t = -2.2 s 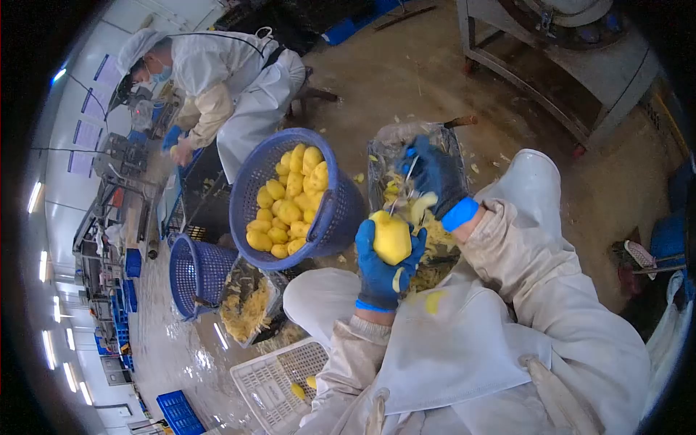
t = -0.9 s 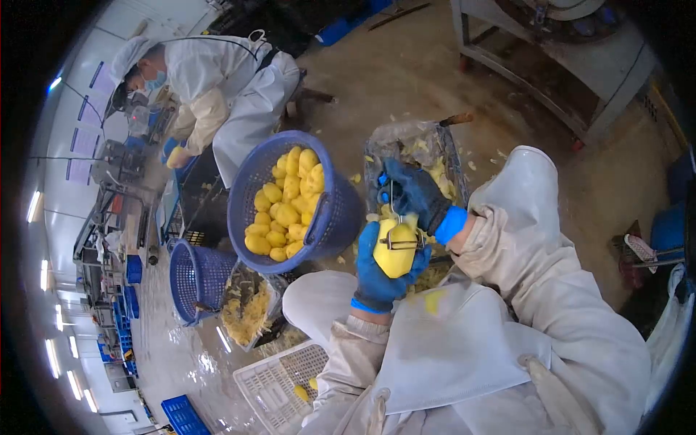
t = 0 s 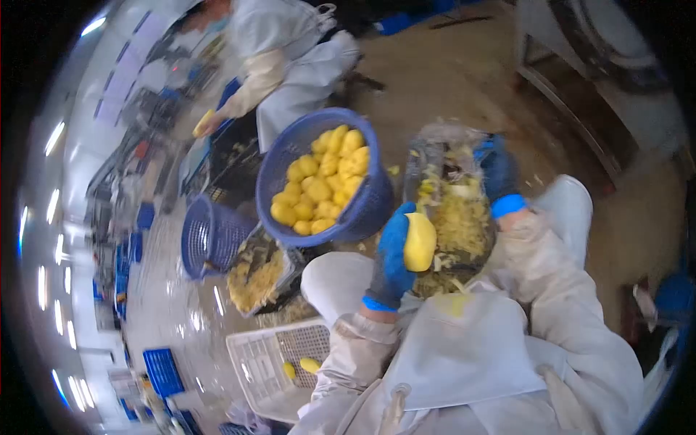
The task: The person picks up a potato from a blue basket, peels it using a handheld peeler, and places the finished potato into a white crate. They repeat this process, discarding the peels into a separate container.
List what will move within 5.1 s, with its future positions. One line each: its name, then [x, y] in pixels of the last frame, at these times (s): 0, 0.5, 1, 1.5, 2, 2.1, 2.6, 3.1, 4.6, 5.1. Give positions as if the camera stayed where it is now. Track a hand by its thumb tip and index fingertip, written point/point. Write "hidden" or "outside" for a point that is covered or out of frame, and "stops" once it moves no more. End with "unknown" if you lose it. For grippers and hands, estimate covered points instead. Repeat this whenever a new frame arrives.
metal peeler with blue handle: [485, 158] [467, 179] [462, 177] [472, 171] [472, 164] [470, 167] [481, 158] [453, 188] [464, 194] [457, 202]
peeled yellow potato: [419, 241] [297, 340] hidden hidden hidden hidden hidden hidden hidden hidden
large oval yellow potato: hidden [334, 211] [354, 184] [348, 181] [343, 156] [378, 174] [435, 232] [443, 232] [452, 239] [449, 230]
left hand: [396, 223]/[409, 211] [275, 319]/[259, 316] [358, 190]/[356, 173] [357, 188]/[341, 175] [315, 151]/[351, 137] [349, 164]/[384, 155] [410, 203]/[445, 207] [421, 207]/[453, 210] [441, 234]/[450, 214] [429, 220]/[448, 206]
right hand: [497, 138]/[481, 146] [475, 147]/[462, 155] [464, 149]/[458, 159] [477, 145]/[470, 155] [479, 138]/[474, 141] [479, 138]/[471, 141] [478, 133]/[465, 140] [470, 158]/[457, 163] [475, 161]/[463, 166] [472, 165]/[461, 170]

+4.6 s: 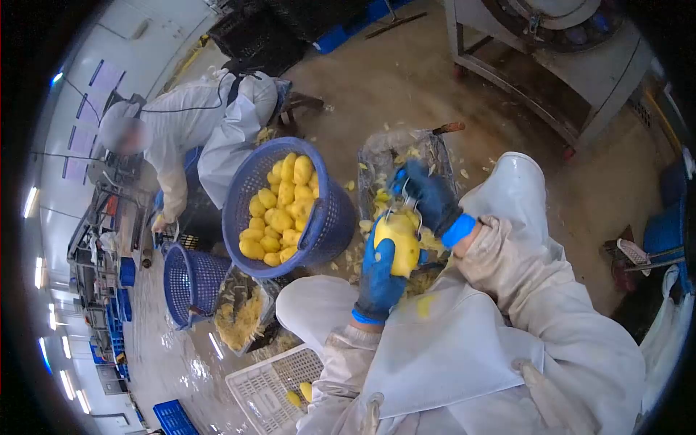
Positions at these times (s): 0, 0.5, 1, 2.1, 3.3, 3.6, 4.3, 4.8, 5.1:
metal peeler with blue handle: [403, 198] [397, 207] [392, 202] [391, 186] [411, 165] [411, 171] [400, 207] [393, 207] [394, 188]
large oval yellow potato: [397, 245] [389, 237] [368, 228] [370, 226] [391, 245] [387, 243] [395, 248] [391, 247] [388, 245]
left hand: [384, 243]/[393, 220] [370, 232]/[388, 214] [358, 227]/[362, 212] [348, 225]/[367, 210] [365, 227]/[390, 216] [362, 223]/[386, 215] [395, 248]/[383, 211] [404, 251]/[357, 206] [400, 246]/[355, 206]
right hand: [408, 164]/[398, 171] [405, 169]/[395, 176] [414, 169]/[397, 179] [427, 150]/[410, 157] [411, 143]/[404, 148] [416, 141]/[402, 149] [405, 159]/[395, 173] [394, 168]/[387, 181] [401, 161]/[395, 172]

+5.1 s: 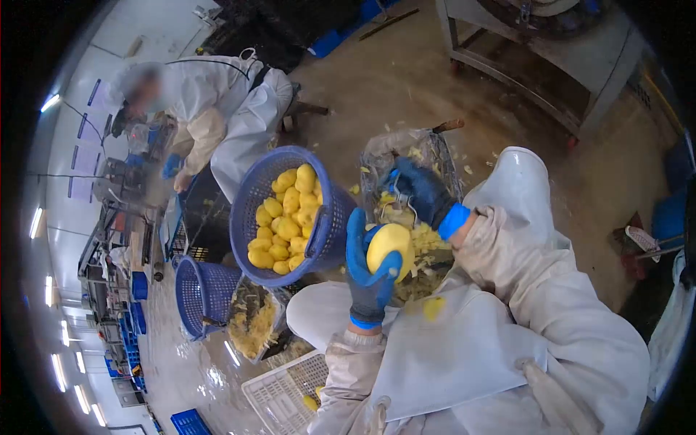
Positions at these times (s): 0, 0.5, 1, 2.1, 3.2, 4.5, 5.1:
metal peeler with blue handle: [394, 192] [415, 177] [397, 196] [407, 175] [394, 206] [412, 183] [406, 184]
large oval yellow potato: [389, 251] [389, 252] [390, 247] [386, 243] stops
left hand: [400, 253]/[355, 215] [366, 242]/[385, 229] [366, 236]/[393, 225] [363, 239]/[387, 220] [362, 236]/[389, 222] [365, 230]/[380, 218] [366, 228]/[385, 218]
right hand: [399, 165]/[394, 177] [418, 151]/[408, 161] [415, 164]/[399, 173] [416, 146]/[406, 157] [401, 167]/[395, 178] [428, 151]/[414, 158] [410, 157]/[401, 170]

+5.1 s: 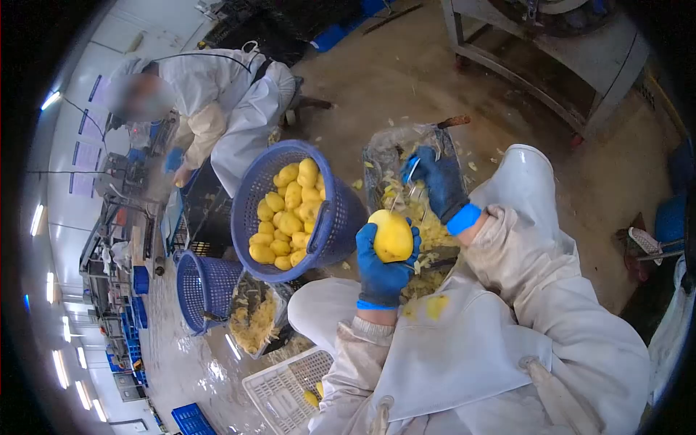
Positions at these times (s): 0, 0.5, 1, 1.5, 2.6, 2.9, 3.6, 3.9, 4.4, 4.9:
metal peeler with blue handle: [411, 181] [419, 168] [417, 166] [398, 181] [412, 175] [394, 195] [420, 168] [423, 159] [384, 180] [395, 162]
large oval yellow potato: [390, 236] [395, 245] [390, 249] [398, 255] [383, 227] [384, 222] [376, 227] [370, 233] [325, 251] [379, 242]
left hand: [370, 226]/[390, 215] [378, 234]/[397, 216] [362, 229]/[396, 220] [377, 236]/[395, 223] [360, 226]/[372, 215] [361, 219]/[372, 207] [347, 222]/[361, 209] [345, 229]/[362, 214] [301, 249]/[316, 233] [380, 255]/[358, 232]
right hand: [416, 153]/[406, 166] [419, 139]/[408, 148] [422, 143]/[409, 154] [402, 145]/[391, 160] [424, 151]/[412, 159] [408, 157]/[399, 166] [444, 133]/[425, 140] [434, 136]/[424, 145] [389, 158]/[376, 166] [396, 152]/[396, 159]

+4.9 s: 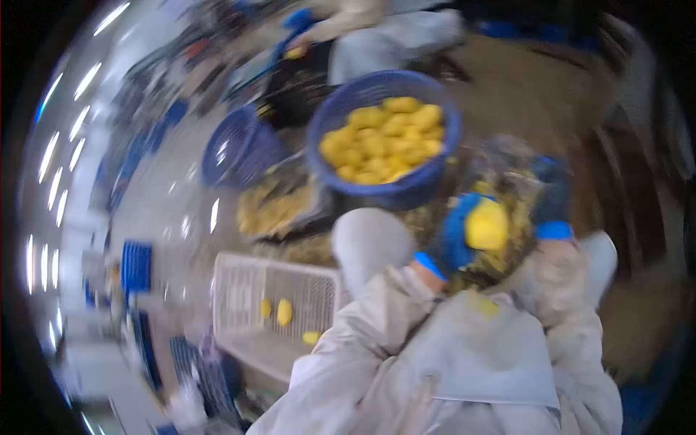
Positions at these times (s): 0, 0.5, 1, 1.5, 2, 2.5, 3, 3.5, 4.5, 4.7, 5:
metal peeler with blue handle: [538, 174] [572, 198] [565, 206] [562, 214] [541, 207] [539, 227] [513, 233] [546, 281] [471, 198] [491, 192] [475, 205]
large oval yellow potato: [486, 225] [292, 254] [314, 310] hidden hidden hidden hidden hidden hidden hidden hidden
long yellow potato: hidden hidden hidden hidden [408, 142] [409, 142] [375, 176] [397, 202] [450, 226] [449, 225] [455, 233]
white plastic crate: [274, 313] [274, 313] [275, 311] [263, 282] [252, 276] stops
left hand: [485, 236]/[485, 204] [270, 255]/[282, 244] [337, 328]/[328, 323] [300, 273]/[279, 263] [401, 150]/[403, 128] [410, 156]/[403, 140] [354, 163]/[379, 160] [374, 198]/[394, 186] [436, 194]/[460, 208] [441, 200]/[462, 214] [455, 245]/[459, 211]
right hand: [545, 168]/[541, 172] [591, 192]/[582, 182] [577, 184]/[568, 184] [575, 189]/[566, 194] [551, 189]/[545, 188] [554, 209]/[547, 208] [537, 215]/[527, 213] [565, 263]/[554, 260] [492, 172]/[482, 174] [509, 171]/[497, 173] [503, 179]/[491, 183]

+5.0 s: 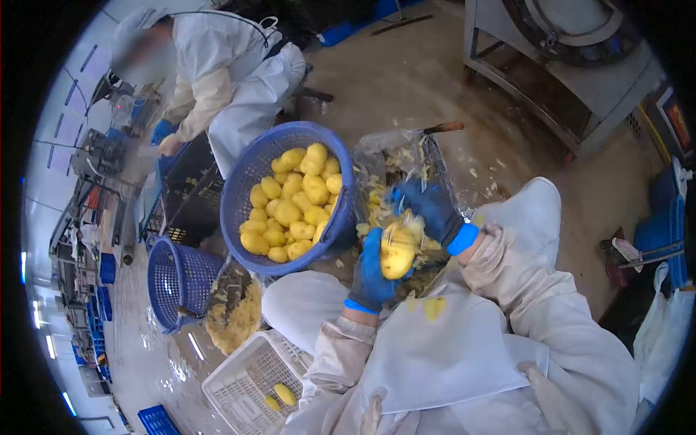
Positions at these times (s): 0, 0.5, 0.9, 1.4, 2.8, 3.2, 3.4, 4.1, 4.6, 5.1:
metal peeler with blue handle: [398, 217] [413, 193] [425, 191] [415, 187] [406, 201] [407, 206] [404, 216] [423, 196] [411, 206] [412, 208]
long yellow potato: [397, 251] [400, 248] [403, 252] [401, 248] [396, 250] [401, 238] [403, 238] [399, 244] [408, 246] [411, 244]
left hand: [405, 261]/[388, 231] [401, 244]/[398, 223] [386, 233]/[401, 225] [384, 239]/[383, 223] [378, 231]/[405, 228] [377, 223]/[403, 220] [381, 222]/[408, 221] [381, 224]/[412, 221] [388, 225]/[417, 223] [392, 218]/[423, 220]
right hand: [408, 179]/[400, 189] [423, 168]/[413, 176] [428, 162]/[417, 171] [416, 165]/[410, 164] [429, 166]/[413, 174] [423, 176]/[411, 183] [424, 177]/[413, 186] [434, 170]/[422, 180] [417, 172]/[412, 175] [421, 167]/[413, 173]

